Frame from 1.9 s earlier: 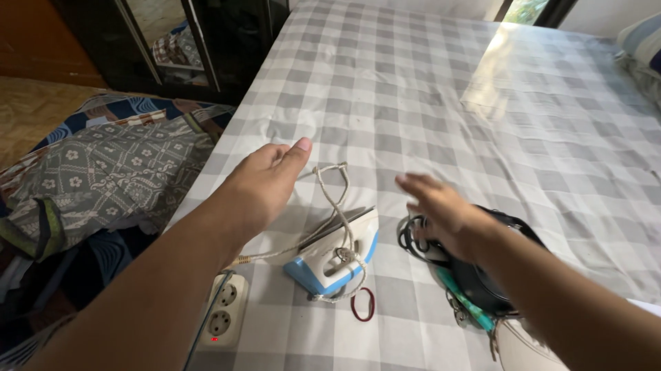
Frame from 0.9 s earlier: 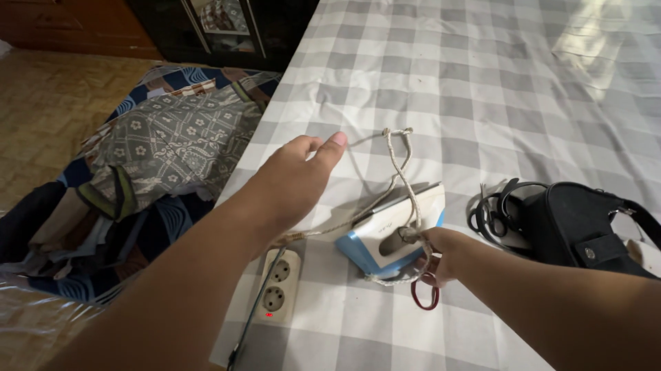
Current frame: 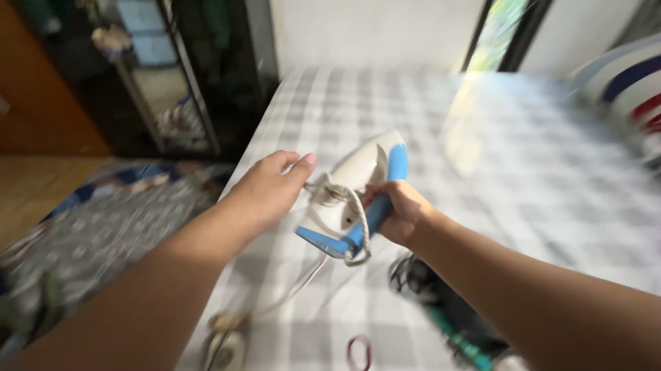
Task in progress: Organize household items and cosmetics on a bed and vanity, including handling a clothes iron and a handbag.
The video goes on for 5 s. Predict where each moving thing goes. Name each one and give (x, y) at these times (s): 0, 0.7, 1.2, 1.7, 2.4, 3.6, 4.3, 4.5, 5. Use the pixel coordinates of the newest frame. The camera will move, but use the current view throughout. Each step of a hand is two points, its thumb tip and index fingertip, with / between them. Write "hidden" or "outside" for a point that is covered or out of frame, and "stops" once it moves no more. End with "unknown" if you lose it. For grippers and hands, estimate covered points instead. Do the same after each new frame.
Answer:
white and blue clothes iron: (353, 198) outside outside (513, 51) outside outside outside outside outside
left hand: (315, 155)/(301, 163) (382, 15)/(398, 74) (610, 5)/outside outside (427, 21)/(442, 70) (520, 155)/(502, 144) outside outside (369, 86)/(378, 111)
right hand: (370, 188)/(368, 192) outside outside (592, 44)/(617, 70) outside outside outside outside outside/(595, 20)

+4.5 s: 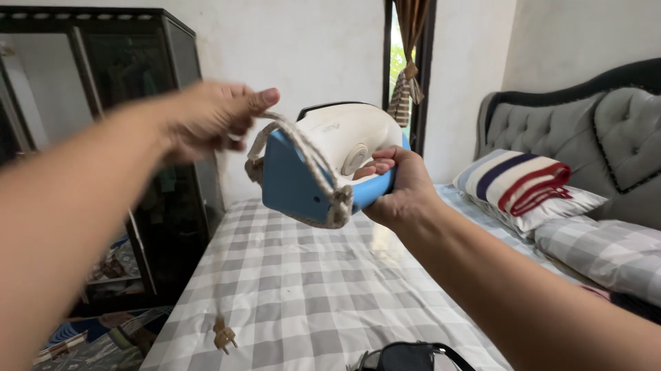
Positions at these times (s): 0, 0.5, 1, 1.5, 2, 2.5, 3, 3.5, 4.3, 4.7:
white and blue clothes iron: (333, 162) (343, 177) (408, 226) (358, 207) (282, 226) (142, 347) hidden hidden hidden hidden
left hand: (275, 105)/(259, 119) (290, 252)/(302, 270) (367, 313)/(369, 301) (261, 175)/(250, 172) (188, 205)/(205, 205) outside unknown
right hand: (374, 154)/(391, 161) (378, 178)/(390, 186) (417, 232)/(425, 236) (385, 199)/(403, 208) (325, 218)/(341, 225) (201, 302)/(227, 309) unknown

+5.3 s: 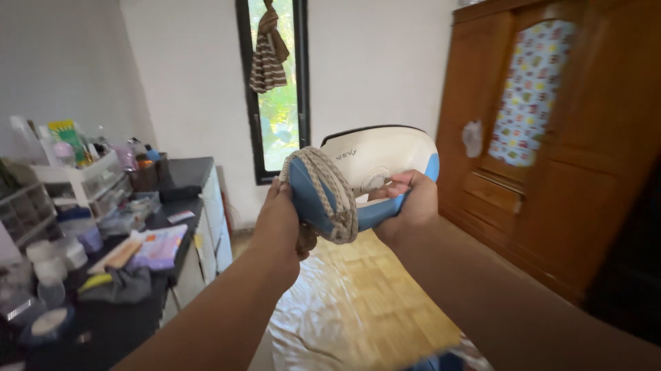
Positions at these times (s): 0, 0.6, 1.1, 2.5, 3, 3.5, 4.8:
white and blue clothes iron: (359, 178) (299, 106) (278, 92) (176, 113) (159, 124) (148, 138) (151, 141)
left hand: (283, 185)/(291, 175) (259, 110)/(269, 118) (251, 97)/(260, 105) (168, 121)/(168, 129) (157, 137)/(157, 137) (153, 156)/(151, 157) (155, 152)/(155, 153)
right hand: (396, 178)/(406, 189) (318, 107)/(324, 113) (289, 92)/(294, 96) (181, 109)/(183, 110) (163, 121)/(163, 120) (159, 133)/(157, 134) (163, 138)/(156, 143)

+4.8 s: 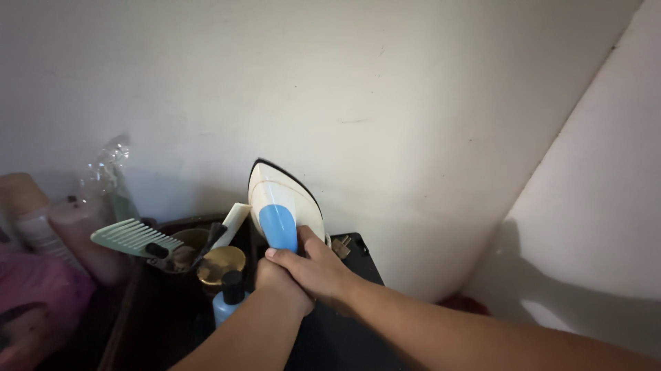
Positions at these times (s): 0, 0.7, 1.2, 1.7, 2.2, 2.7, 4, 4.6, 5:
white and blue clothes iron: (284, 216) (285, 212) (292, 213) (292, 216) (276, 232) (276, 232) hidden hidden hidden
left hand: (278, 247)/(297, 243) (268, 229)/(302, 234) (280, 233)/(299, 235) (276, 227)/(294, 243) (212, 248)/(238, 263) outside unknown
right hand: (271, 250)/(283, 233) (280, 232)/(287, 236) (291, 236)/(287, 242) (283, 245)/(289, 240) (301, 264)/(312, 249) outside unknown

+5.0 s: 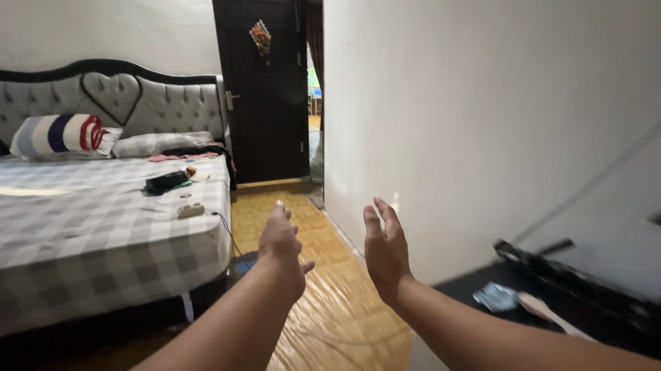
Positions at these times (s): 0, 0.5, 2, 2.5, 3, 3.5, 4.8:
left hand: (278, 206)/(285, 213) (249, 159)/(253, 168) (292, 108)/(293, 115) (259, 101)/(258, 108) (236, 107)/(233, 115) (218, 117)/(214, 125) (175, 148)/(172, 156)
right hand: (370, 208)/(376, 199) (317, 154)/(323, 151) (322, 104)/(327, 106) (287, 97)/(288, 99) (261, 97)/(259, 100) (238, 109)/(235, 112) (186, 148)/(185, 151)

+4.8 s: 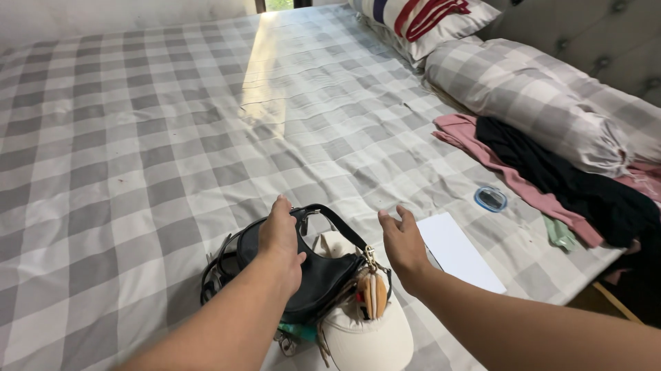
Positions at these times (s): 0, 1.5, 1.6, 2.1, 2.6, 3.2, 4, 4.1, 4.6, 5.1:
black handbag: (305, 276) (285, 282) (279, 292) (266, 292) (275, 327) (271, 367) (309, 318) (308, 317) (296, 305) (289, 295)
green cosmetic tube: (297, 331) (297, 331) (297, 331) (297, 331) (297, 331) (343, 344) (412, 283) (374, 274) (312, 265) (312, 251)
left hand: (281, 199)/(286, 207) (276, 214)/(276, 218) (276, 211)/(273, 223) (243, 232)/(232, 232) (255, 241)/(266, 263) (263, 234)/(274, 251) (287, 221)/(306, 236) (287, 219)/(310, 232) (277, 220)/(294, 230) (276, 214)/(293, 225)
right hand: (382, 213)/(400, 209) (322, 235)/(327, 229) (298, 247)/(298, 232) (276, 293)/(290, 284) (342, 295)/(339, 295) (375, 335)/(357, 309) (416, 317)/(419, 320) (375, 297)/(378, 306) (318, 271)/(341, 275) (297, 268)/(303, 258)

